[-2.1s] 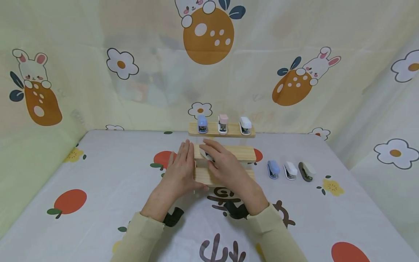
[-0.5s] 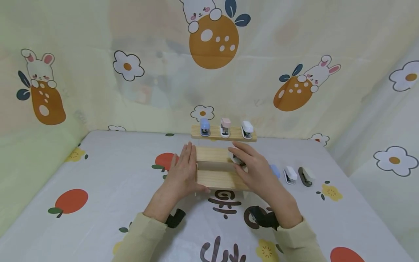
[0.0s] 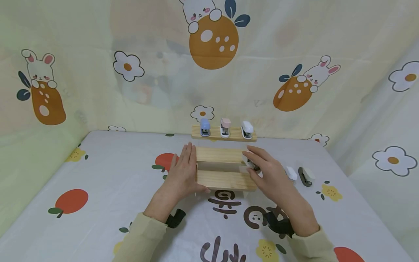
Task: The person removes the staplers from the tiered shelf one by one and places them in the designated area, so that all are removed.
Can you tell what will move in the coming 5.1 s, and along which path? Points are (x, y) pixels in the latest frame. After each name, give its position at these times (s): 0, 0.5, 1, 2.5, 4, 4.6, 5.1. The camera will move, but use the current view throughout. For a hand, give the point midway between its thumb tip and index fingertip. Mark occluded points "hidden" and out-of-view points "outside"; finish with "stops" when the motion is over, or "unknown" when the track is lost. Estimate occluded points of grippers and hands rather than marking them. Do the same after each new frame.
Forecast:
pink mini stapler: (252, 164) (268, 165) (279, 171) (277, 190) stops
right hand: (251, 160) (267, 162) (275, 167) (276, 186) (264, 142) (251, 132) (245, 127)

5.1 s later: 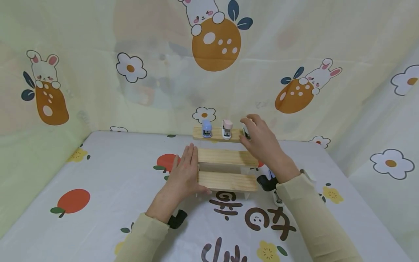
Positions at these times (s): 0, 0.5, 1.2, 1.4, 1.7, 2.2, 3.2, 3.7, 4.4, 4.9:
white mini stapler: (247, 132) (246, 132) (246, 131) (248, 132) (251, 133) (259, 137) (270, 155) (278, 164) (293, 169) (296, 174)
right hand: (247, 129) (246, 129) (248, 130) (248, 131) (251, 131) (258, 135) (267, 152) (274, 159) (289, 165) (296, 169)

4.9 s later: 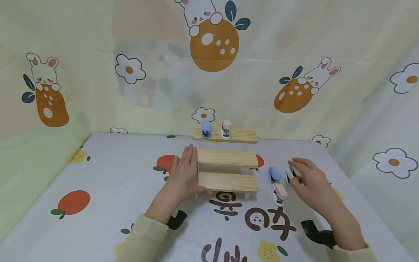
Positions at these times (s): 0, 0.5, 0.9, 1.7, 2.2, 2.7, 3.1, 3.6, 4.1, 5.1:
white mini stapler: (295, 174) (290, 180) (288, 182) (289, 184) (293, 193) (294, 197) stops
right hand: (295, 169) (295, 175) (297, 176) (294, 183) (296, 186) (299, 177) (295, 177) (286, 175) (275, 175) (278, 167)

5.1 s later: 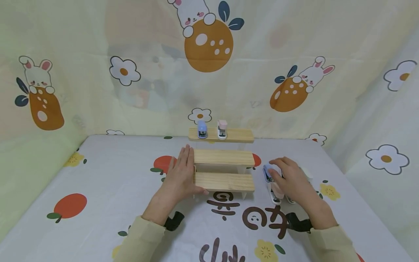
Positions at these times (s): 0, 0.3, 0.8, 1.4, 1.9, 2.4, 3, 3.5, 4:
pink mini stapler: (222, 129) (222, 129) (222, 129) (222, 129) (221, 129) (222, 130) (225, 133) (231, 136) (241, 140)
right hand: (274, 166) (271, 156) (255, 140) (232, 128) (221, 128) (223, 129) (227, 132) (233, 134) (241, 137)

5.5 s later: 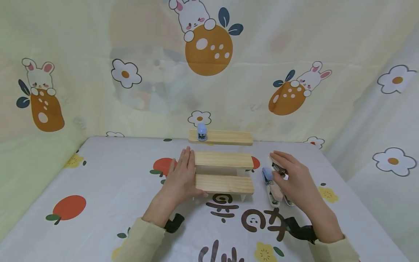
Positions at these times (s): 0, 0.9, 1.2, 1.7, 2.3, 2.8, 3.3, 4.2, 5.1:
pink mini stapler: (279, 167) (304, 172) (312, 174) (311, 181) (308, 188) (308, 191) (307, 193) (309, 197) (309, 197)
right hand: (276, 163) (300, 166) (307, 169) (308, 179) (308, 187) (308, 189) (310, 190) (298, 169) (261, 149)

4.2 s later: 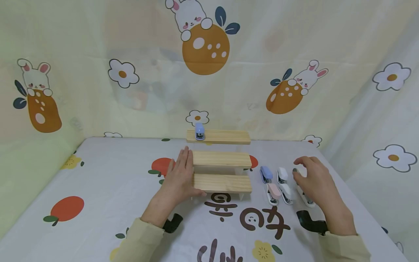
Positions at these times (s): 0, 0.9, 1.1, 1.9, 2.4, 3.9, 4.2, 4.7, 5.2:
blue mini stapler: (200, 132) (200, 132) (200, 132) (200, 132) (200, 132) (203, 132) (204, 131) (213, 133) (222, 133)
right hand: (296, 167) (258, 147) (250, 143) (228, 137) (216, 133) (207, 130) (209, 131) (216, 132) (225, 133)

